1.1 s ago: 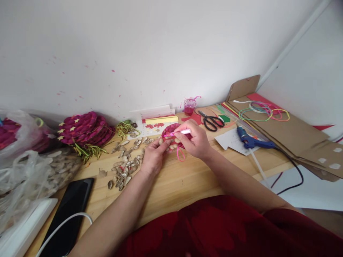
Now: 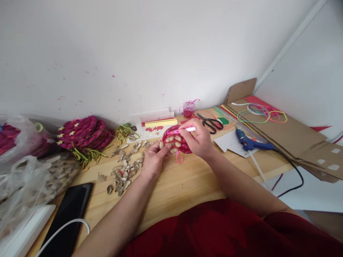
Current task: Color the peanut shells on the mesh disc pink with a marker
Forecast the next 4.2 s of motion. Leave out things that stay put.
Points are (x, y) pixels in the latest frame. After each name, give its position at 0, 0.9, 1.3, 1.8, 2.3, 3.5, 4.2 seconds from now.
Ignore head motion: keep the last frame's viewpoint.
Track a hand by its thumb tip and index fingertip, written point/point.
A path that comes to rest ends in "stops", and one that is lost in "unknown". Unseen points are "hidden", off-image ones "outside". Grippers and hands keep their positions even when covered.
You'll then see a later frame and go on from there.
pink and white marker: (183, 130) (183, 134) (184, 132) (184, 131) (186, 130) (186, 131) (180, 139)
right hand: (181, 130)/(182, 131) (180, 132)/(180, 134) (181, 132)/(181, 134) (182, 130)/(182, 131) (184, 130)/(184, 131) (185, 129)/(184, 130) (180, 138)/(179, 138)

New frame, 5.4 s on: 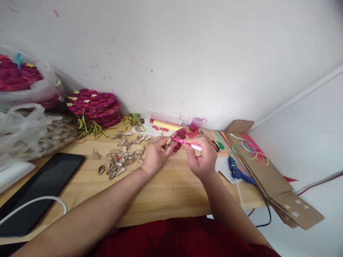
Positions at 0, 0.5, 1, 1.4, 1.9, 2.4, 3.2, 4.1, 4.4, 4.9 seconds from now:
pink and white marker: (188, 143) (193, 137) (186, 142) (190, 139) (186, 141) (185, 141) (190, 137) (192, 135) (192, 135) (195, 134)
left hand: (174, 144)/(173, 151) (173, 144)/(173, 149) (173, 144)/(171, 150) (173, 143)/(171, 150) (173, 144)/(171, 150) (173, 144)/(172, 151) (173, 143)/(173, 147) (174, 144)/(175, 144) stops
right hand: (186, 144)/(185, 144) (186, 139)/(186, 138) (184, 140)/(183, 141) (186, 139)/(186, 139) (184, 140)/(184, 140) (182, 140)/(182, 141) (190, 135)/(190, 135) (192, 132)/(192, 132) stops

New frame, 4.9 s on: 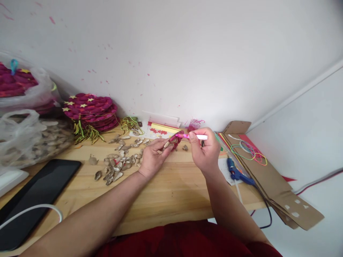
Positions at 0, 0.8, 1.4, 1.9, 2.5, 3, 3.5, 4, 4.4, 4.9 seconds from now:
pink and white marker: (192, 136) (190, 138) (185, 139) (180, 139) (210, 119) (198, 122) (201, 121) (186, 138) (180, 141) (179, 143)
left hand: (172, 146)/(174, 146) (173, 146)/(173, 146) (173, 143)/(170, 142) (173, 145)/(168, 147) (171, 143)/(167, 143) (171, 143)/(166, 144) (172, 144)/(167, 145) (172, 144)/(169, 145) (173, 145)/(170, 147) (173, 145)/(170, 148)
right hand: (191, 135)/(192, 137) (190, 135)/(191, 137) (185, 136)/(185, 137) (180, 137)/(180, 139) (210, 115)/(210, 118) (194, 121)/(196, 124) (199, 118)/(200, 121) (185, 135)/(185, 137) (179, 139)/(179, 140) (177, 141)/(178, 143)

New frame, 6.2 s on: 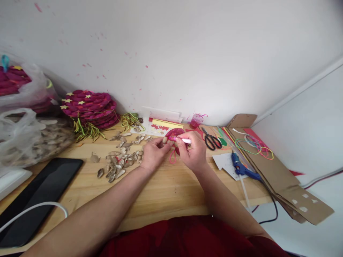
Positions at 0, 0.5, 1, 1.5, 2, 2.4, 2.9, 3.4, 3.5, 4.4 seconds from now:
left hand: (174, 142)/(169, 148) (175, 141)/(171, 145) (174, 140)/(170, 146) (173, 140)/(170, 144) (174, 139)/(170, 141) (175, 140)/(171, 140) (175, 140)/(170, 141) (174, 140)/(169, 142) stops
right hand: (178, 138)/(179, 141) (180, 138)/(180, 141) (180, 139)/(180, 141) (182, 137)/(182, 139) (182, 137)/(183, 139) (182, 137)/(181, 139) (182, 136)/(182, 137) (184, 135)/(184, 136) (182, 136)/(183, 138) (185, 135)/(185, 136)

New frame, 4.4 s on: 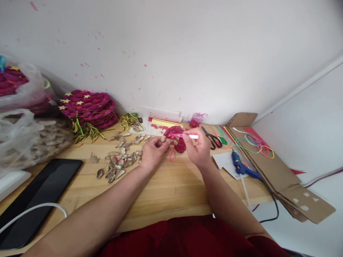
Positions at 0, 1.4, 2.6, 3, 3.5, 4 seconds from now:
pink and white marker: (185, 136) (189, 135) (191, 134) stops
right hand: (185, 134)/(184, 136) (189, 133)/(190, 135) (191, 131)/(193, 134) stops

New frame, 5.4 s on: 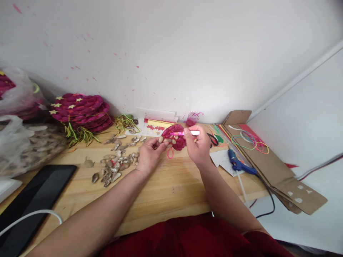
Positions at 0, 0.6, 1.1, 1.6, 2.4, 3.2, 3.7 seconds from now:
pink and white marker: (186, 133) (186, 133) (184, 135) (181, 136) (182, 137) (179, 139) (178, 140)
right hand: (186, 130)/(187, 133) (186, 130)/(187, 133) (183, 132)/(184, 135) (180, 134)/(181, 137) (179, 135)/(180, 137) (175, 138)/(176, 140) (175, 139)/(176, 143)

